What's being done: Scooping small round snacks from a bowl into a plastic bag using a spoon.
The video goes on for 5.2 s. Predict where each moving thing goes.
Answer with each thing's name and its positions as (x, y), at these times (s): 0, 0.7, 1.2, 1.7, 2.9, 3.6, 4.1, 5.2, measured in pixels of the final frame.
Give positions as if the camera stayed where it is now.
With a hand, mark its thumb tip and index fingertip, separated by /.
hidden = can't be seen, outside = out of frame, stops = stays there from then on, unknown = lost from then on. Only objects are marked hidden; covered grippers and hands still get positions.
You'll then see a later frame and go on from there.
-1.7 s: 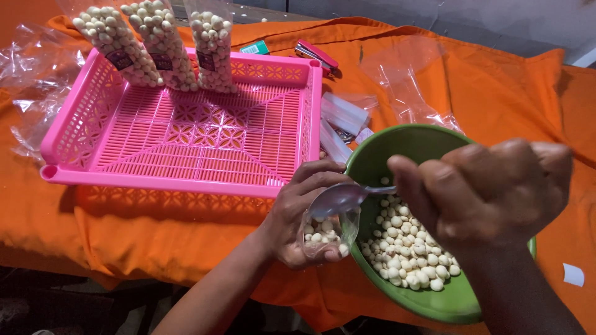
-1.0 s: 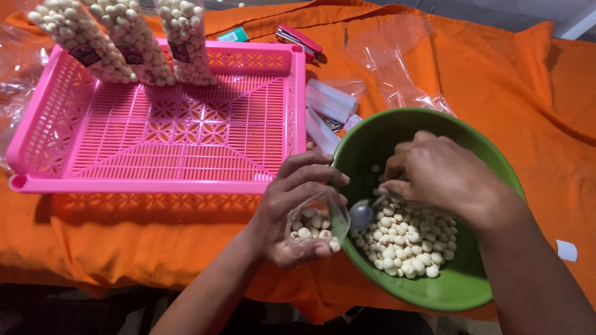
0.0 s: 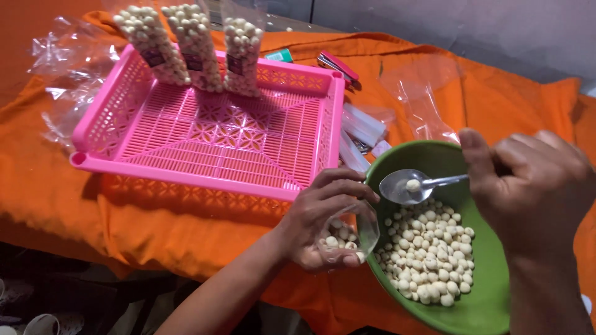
metal spoon: (423, 184) (424, 183) (430, 190) (397, 210) (410, 201) (377, 197) (413, 187) (390, 225)
left hand: (357, 261)/(371, 219) (361, 258)/(372, 218) (363, 254)/(373, 219) (362, 254)/(373, 216) (364, 256)/(374, 219) (360, 261)/(373, 201) (363, 259)/(372, 219) (364, 254)/(375, 219)
right hand: (464, 131)/(508, 189) (442, 165)/(470, 181) (456, 187)/(473, 178) (422, 208)/(430, 190) (429, 175)/(453, 188) (423, 171)/(464, 203) (446, 186)/(457, 181) (407, 213)/(415, 199)

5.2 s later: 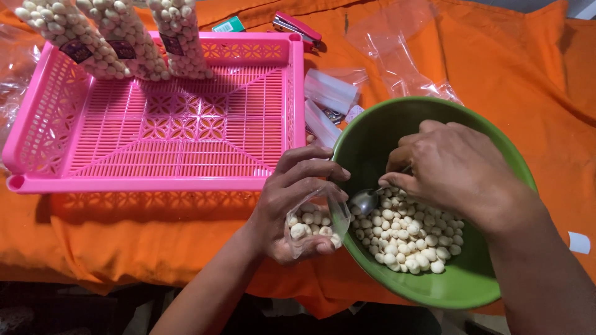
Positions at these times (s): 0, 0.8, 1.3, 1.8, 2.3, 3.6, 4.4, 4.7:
metal spoon: (371, 198) (367, 199) (372, 208) (377, 195) (398, 152) (371, 204) (368, 186) (366, 193)
right hand: (385, 183)/(394, 165) (381, 181)/(394, 158) (382, 188)/(394, 166) (384, 174)/(409, 165) (431, 87)/(485, 147) (386, 191)/(388, 173) (384, 175)/(393, 159) (385, 182)/(395, 163)

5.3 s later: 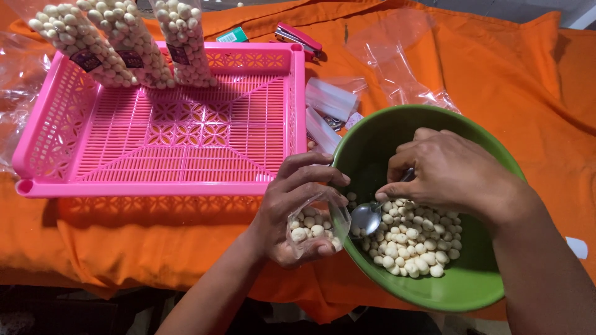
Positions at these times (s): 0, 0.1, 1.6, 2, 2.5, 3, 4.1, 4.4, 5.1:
metal spoon: (372, 213) (371, 210) (368, 191) (370, 203) (374, 193) (368, 202) (372, 197) (388, 165) (368, 202)
right hand: (379, 198)/(394, 183) (379, 192)/(394, 178) (393, 178)/(400, 159) (386, 186)/(397, 168) (392, 180)/(400, 156) (381, 188)/(394, 167) (387, 184)/(406, 169) (407, 151)/(426, 139) (382, 186)/(392, 164)

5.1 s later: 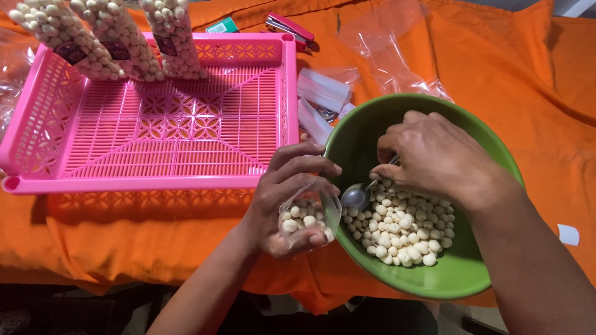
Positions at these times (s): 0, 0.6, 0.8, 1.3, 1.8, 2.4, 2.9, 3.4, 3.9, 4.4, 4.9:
metal spoon: (361, 194) (370, 179) (379, 163) (349, 166) (373, 159) (363, 199) (362, 194) (371, 185) (365, 157) (382, 133) (364, 196)
left hand: (322, 236)/(335, 194) (321, 241)/(335, 196) (322, 240)/(332, 197) (317, 245)/(330, 175) (320, 244)/(334, 196) (322, 241)/(335, 195) (321, 241)/(335, 196) (320, 241)/(334, 198) (320, 241)/(334, 191) stops
right hand: (374, 177)/(385, 155) (373, 162)/(401, 151) (386, 135)/(417, 137) (387, 117)/(441, 161) (393, 153)/(416, 141) (372, 186)/(382, 161) (372, 178)/(387, 159) (374, 151)/(404, 151) (405, 101)/(462, 156) (412, 81)/(460, 116) (384, 179)/(386, 163)

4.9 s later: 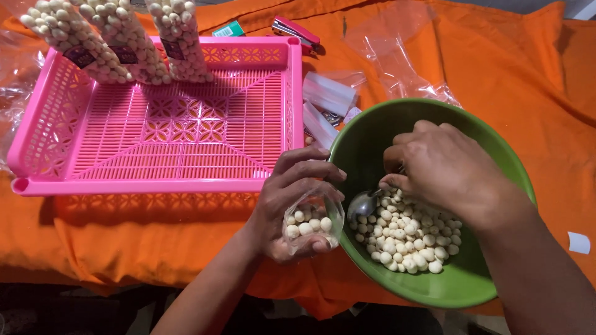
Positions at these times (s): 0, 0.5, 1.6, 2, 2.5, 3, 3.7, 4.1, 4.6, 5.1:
metal spoon: (368, 201) (370, 207) (368, 193) (378, 182) (367, 199) (388, 160) (353, 171) (351, 173) (374, 173) (369, 206)
left hand: (324, 246)/(339, 200) (324, 246)/(340, 199) (326, 245)/(341, 198) (324, 248)/(340, 200) (327, 246)/(341, 200) (323, 248)/(338, 202) (320, 256)/(336, 190) (322, 251)/(337, 182) (324, 250)/(340, 200) (326, 249)/(339, 201)
right hand: (389, 184)/(391, 167) (382, 193)/(398, 176) (385, 179)/(399, 163) (395, 167)/(415, 156) (382, 185)/(399, 174) (402, 142)/(430, 143) (391, 125)/(443, 170) (395, 125)/(445, 166) (398, 169)/(399, 150) (385, 196)/(390, 178)

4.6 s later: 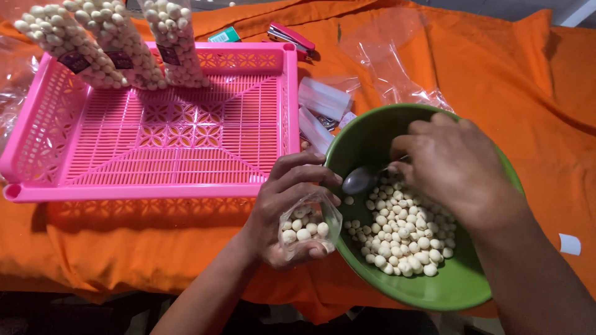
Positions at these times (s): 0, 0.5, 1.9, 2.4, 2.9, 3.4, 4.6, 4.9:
metal spoon: (369, 177) (365, 209) (363, 186) (364, 201) (365, 214) (384, 164) (375, 172) (363, 201)
right hand: (393, 172)/(393, 154) (381, 199)/(385, 181) (384, 177)/(392, 157) (382, 191)/(384, 166) (367, 190)/(385, 168) (395, 124)/(437, 143) (396, 165)/(414, 150) (381, 190)/(383, 163)

